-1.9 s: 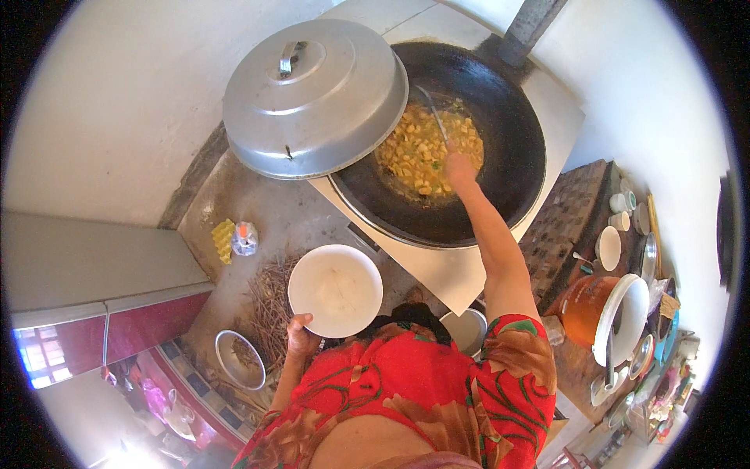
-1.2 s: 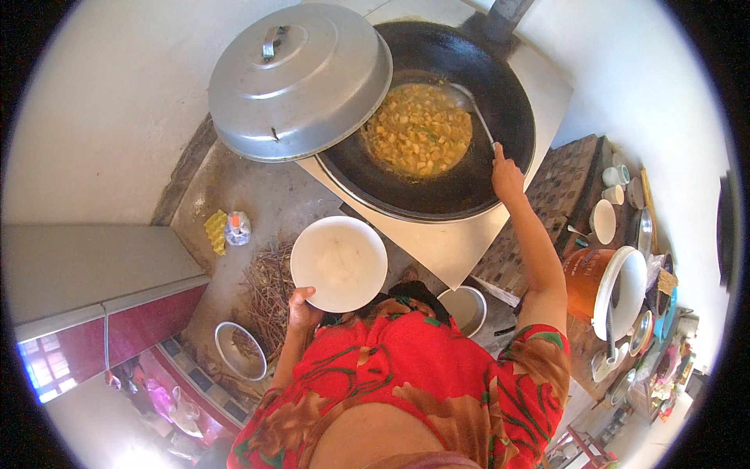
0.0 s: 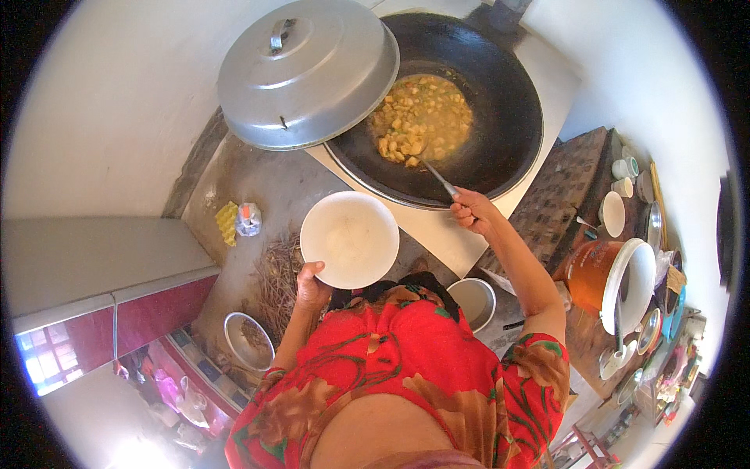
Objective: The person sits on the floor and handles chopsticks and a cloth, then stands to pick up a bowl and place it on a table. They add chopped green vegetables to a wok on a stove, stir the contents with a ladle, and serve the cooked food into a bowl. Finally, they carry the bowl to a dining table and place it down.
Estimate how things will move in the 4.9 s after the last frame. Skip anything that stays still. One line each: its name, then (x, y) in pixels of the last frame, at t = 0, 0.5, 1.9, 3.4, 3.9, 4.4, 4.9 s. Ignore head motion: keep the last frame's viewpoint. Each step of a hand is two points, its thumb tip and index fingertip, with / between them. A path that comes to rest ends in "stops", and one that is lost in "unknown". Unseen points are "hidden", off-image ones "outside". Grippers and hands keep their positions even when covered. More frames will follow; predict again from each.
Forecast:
white ceramic bowl: (349, 239) (369, 205) (396, 176) (336, 194) (329, 211) (338, 210) (356, 208)
long metal ladle: (428, 166) (450, 171) (467, 155) (494, 128) (427, 139) (416, 158) (432, 159)
left hand: (320, 265)/(331, 241) (341, 228)/(348, 206) (372, 193)/(379, 181) (305, 223)/(314, 193) (300, 239)/(307, 206) (304, 236)/(316, 207) (320, 229)/(336, 204)
right hand: (455, 196)/(449, 188) (474, 221)/(474, 203) (489, 224)/(491, 201) (496, 169)/(503, 169) (439, 174)/(442, 177) (447, 194)/(440, 196) (464, 211)/(457, 211)

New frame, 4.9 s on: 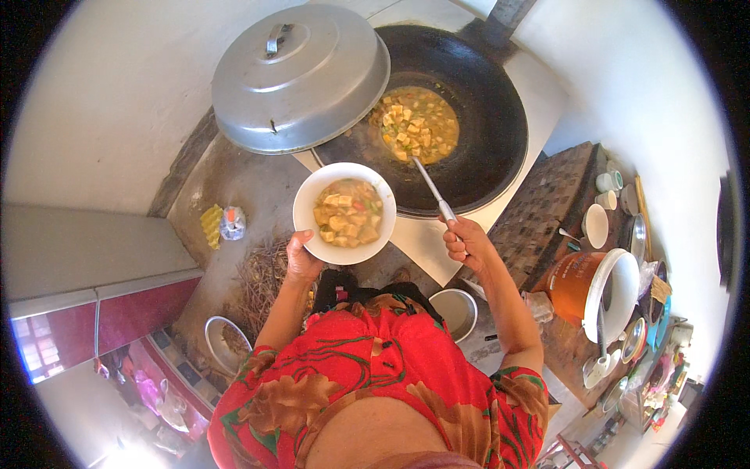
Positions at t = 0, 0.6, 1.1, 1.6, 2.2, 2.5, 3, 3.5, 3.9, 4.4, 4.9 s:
white ceramic bowl: (345, 213) (375, 195) (402, 143) (399, 144) (353, 187) (324, 216) (322, 217) (333, 213) (345, 211) stops
long metal ladle: (421, 169) (455, 175) (462, 155) (463, 145) (460, 146) (475, 133) (411, 158) (429, 174) (444, 174) (424, 184) (408, 176)
left hand: (309, 232)/(324, 209) (342, 207)/(353, 196) (376, 152)/(387, 145) (369, 159)/(378, 147) (317, 207)/(329, 185) (288, 238)/(303, 210) (288, 239)/(300, 210) (295, 231)/(310, 205) (307, 226)/(323, 205) stops
right hand: (450, 221)/(443, 220) (489, 234)/(481, 231) (507, 244)/(499, 229) (491, 248)/(494, 226) (472, 197)/(474, 199) (477, 175)/(484, 171) (431, 194)/(433, 195) (456, 221)/(454, 222) (472, 228)/(470, 228) (468, 237)/(455, 236) (457, 241)/(443, 237)

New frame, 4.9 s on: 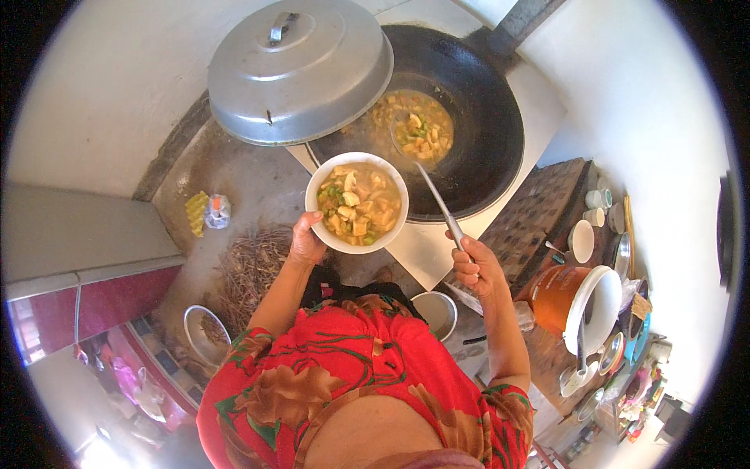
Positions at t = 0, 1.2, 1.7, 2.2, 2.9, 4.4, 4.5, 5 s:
white ceramic bowl: (356, 203) (351, 212) (345, 212) (348, 210) (351, 210) (354, 202) (356, 201) (366, 189)
long metal ladle: (424, 175) (471, 150) (425, 144) (409, 167) (417, 176) (436, 176) (437, 180) (425, 187)
left hand: (318, 214)/(334, 194) (314, 224)/(328, 205) (309, 229)/(321, 207) (312, 224)/(326, 203) (316, 222)/(329, 203) (317, 214)/(332, 196) (321, 212)/(334, 197) (330, 199)/(343, 187)
right hand: (467, 240)/(452, 235) (482, 178)/(486, 183) (436, 170)/(437, 172) (440, 202)/(441, 204) (452, 233)/(441, 230) (449, 245)/(445, 236) (455, 250)/(450, 239) (469, 290)/(465, 266)

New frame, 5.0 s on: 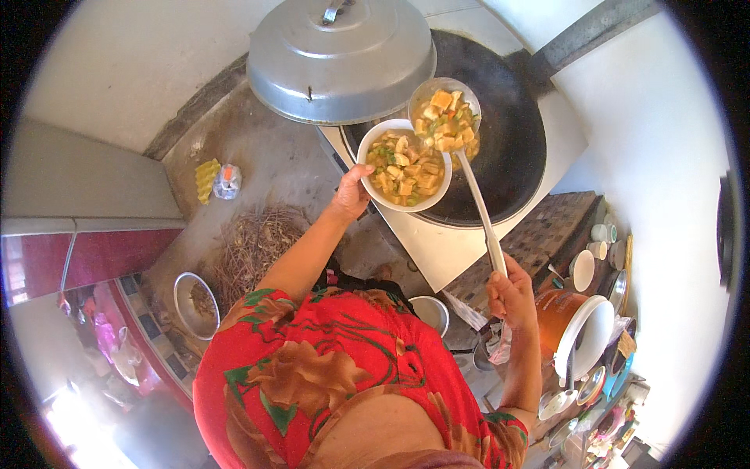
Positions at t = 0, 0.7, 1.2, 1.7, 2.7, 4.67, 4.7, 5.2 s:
white ceramic bowl: (404, 165) (415, 153) (406, 160) (374, 183) (375, 188) (384, 244) stops
long metal ladle: (466, 169) (475, 164) (486, 150) (486, 176) (440, 159) (402, 130) stops
gray-brown cloth rag: (502, 345) (502, 345) (502, 345) (502, 345) (502, 345) (437, 171) (434, 167) (445, 220)
left hand: (369, 167)/(380, 161) (377, 156)/(389, 147) (370, 165)/(382, 152) (338, 193)/(351, 171) (335, 196)/(351, 180) (367, 205)/(390, 220) stops
right hand: (495, 272)/(492, 252) (479, 277)/(489, 253) (499, 263)/(490, 241) (483, 235)/(485, 226) (443, 209)/(453, 192) (449, 224)/(442, 219) (446, 218)/(438, 214) (439, 268)/(437, 263)

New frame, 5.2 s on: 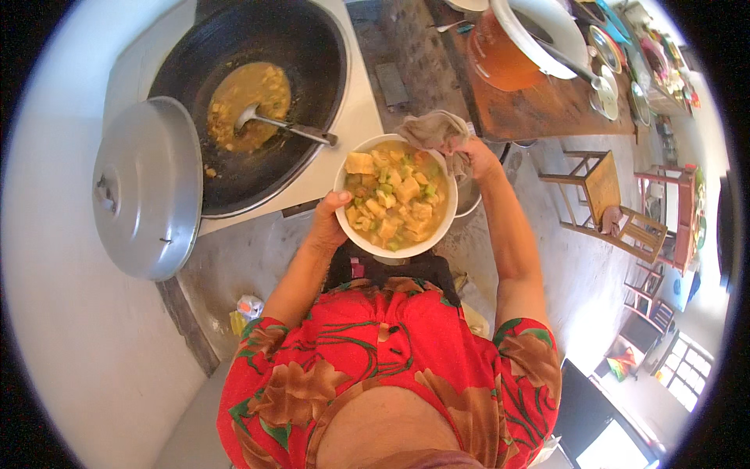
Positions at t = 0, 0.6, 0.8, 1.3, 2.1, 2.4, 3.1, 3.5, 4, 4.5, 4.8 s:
white ceramic bowl: (395, 196) (384, 185) (383, 179) (385, 179) (507, 237) (586, 266) (627, 315) (635, 323) (652, 310) (674, 283) (681, 278)
gray-brown cloth rag: (438, 135) (495, 292) (489, 296) (533, 128) (533, 128) (533, 128) (533, 128) (533, 128) (533, 128) hidden hidden
left hand: (344, 194)/(371, 179) (349, 194)/(372, 165) (347, 195)/(370, 162) (346, 198)/(369, 163) (520, 269)/(525, 232) (620, 295)/(615, 268) (656, 325)/(652, 310) (660, 332)/(656, 327) (672, 311)/(669, 303) (693, 289)/(689, 284) (698, 282)/(695, 278)
right hand: (450, 146)/(443, 146) (449, 272)/(437, 234) (464, 260)/(453, 241) (488, 153)/(491, 140) (485, 347)/(473, 339) (521, 348)/(509, 340) (488, 372)/(479, 366) (526, 365)/(518, 360) (603, 361)/(600, 357) (588, 347)/(582, 345) (647, 329)/(647, 323)

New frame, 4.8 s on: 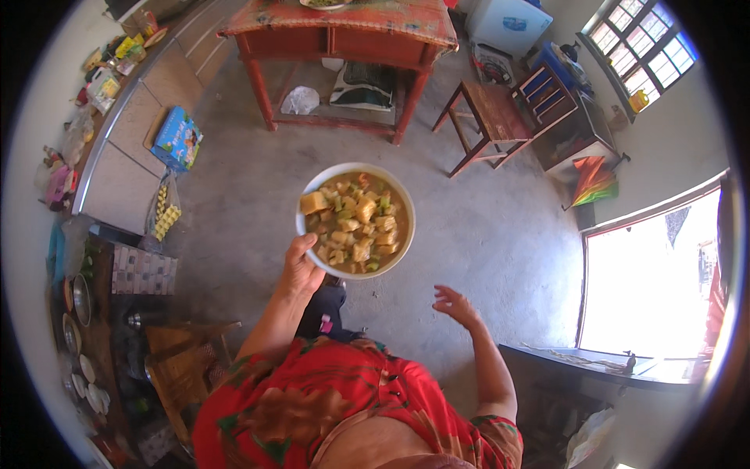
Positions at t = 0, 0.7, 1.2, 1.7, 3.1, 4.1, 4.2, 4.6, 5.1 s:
white ceramic bowl: (355, 220) (421, 87) (431, 45) (431, 22) (433, 19) (433, 19) (433, 19) hidden hidden
left hand: (314, 235)/(329, 216) (391, 92)/(396, 92) (406, 45)/(413, 48) (414, 14)/(419, 24) (409, 115)/(410, 114) (501, 203)/(488, 198) (502, 209)/(490, 202) (518, 206)/(505, 201) (556, 219)/(548, 211)
right hand: (434, 311)/(437, 292) (448, 278)/(445, 266) (449, 79)/(454, 62) (436, 46)/(447, 38) (456, 199)/(450, 210) (493, 285)/(487, 289) (508, 279)/(501, 283) (545, 258)/(537, 263) (572, 262)/(565, 266)

